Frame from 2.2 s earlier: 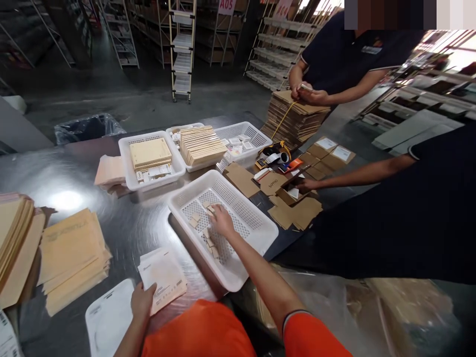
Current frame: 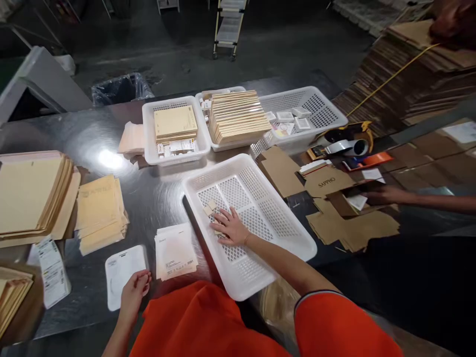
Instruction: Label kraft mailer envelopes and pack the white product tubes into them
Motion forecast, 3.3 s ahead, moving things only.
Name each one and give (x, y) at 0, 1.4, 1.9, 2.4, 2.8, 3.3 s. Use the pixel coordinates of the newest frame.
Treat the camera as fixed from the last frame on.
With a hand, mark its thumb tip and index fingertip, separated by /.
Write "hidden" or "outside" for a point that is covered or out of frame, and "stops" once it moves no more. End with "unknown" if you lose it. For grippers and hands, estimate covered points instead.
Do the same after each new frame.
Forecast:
bunch of small tan cardboard pieces: (221, 228) (219, 238) (171, 282) (172, 282) (168, 288) (165, 290)
left hand: (150, 273)/(148, 272) (165, 257)/(176, 253) (175, 259)/(182, 254) (170, 260)/(177, 259) (168, 271)/(179, 263) (165, 271)/(174, 267)
right hand: (218, 239)/(210, 225) (220, 221)/(210, 225) (171, 285)/(167, 261) (185, 264)/(180, 244) (233, 238)/(230, 223) (232, 230)/(228, 225)

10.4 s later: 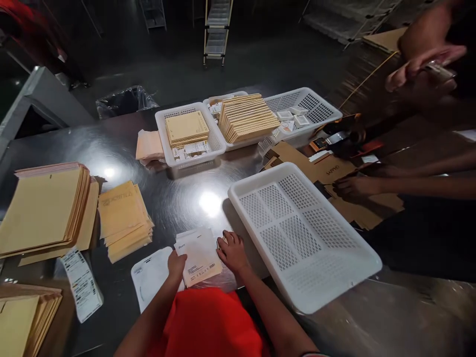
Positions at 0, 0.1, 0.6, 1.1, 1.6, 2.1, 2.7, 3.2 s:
white and peach product sachet: (200, 256) (199, 256) (197, 254) (201, 253) (159, 295) (156, 301) (158, 298) (151, 309)
right hand: (219, 249)/(217, 240) (220, 247)/(217, 238) (200, 261)/(208, 243) (210, 257)/(215, 247) (173, 290)/(182, 286) (176, 294)/(181, 288) (206, 264)/(208, 256) (232, 261)/(235, 266)

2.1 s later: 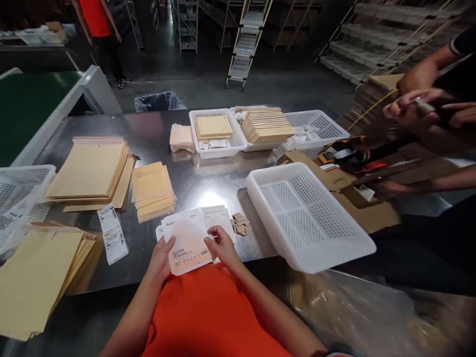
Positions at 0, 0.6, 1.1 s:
right hand: (205, 238)/(208, 237) (226, 229)/(226, 225) (245, 235)/(247, 240)

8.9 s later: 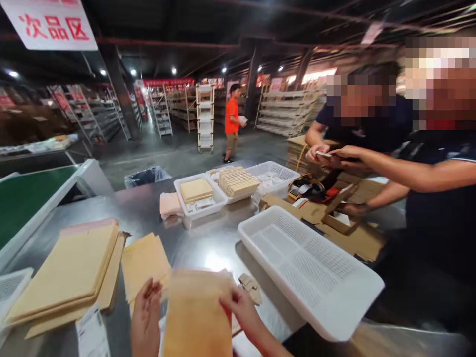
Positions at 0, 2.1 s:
small kraft mailer envelope: (198, 317) (202, 253)
left hand: (154, 293)/(154, 284) (175, 318)/(182, 318)
right hand: (219, 298)/(218, 299) (221, 289)/(220, 287)

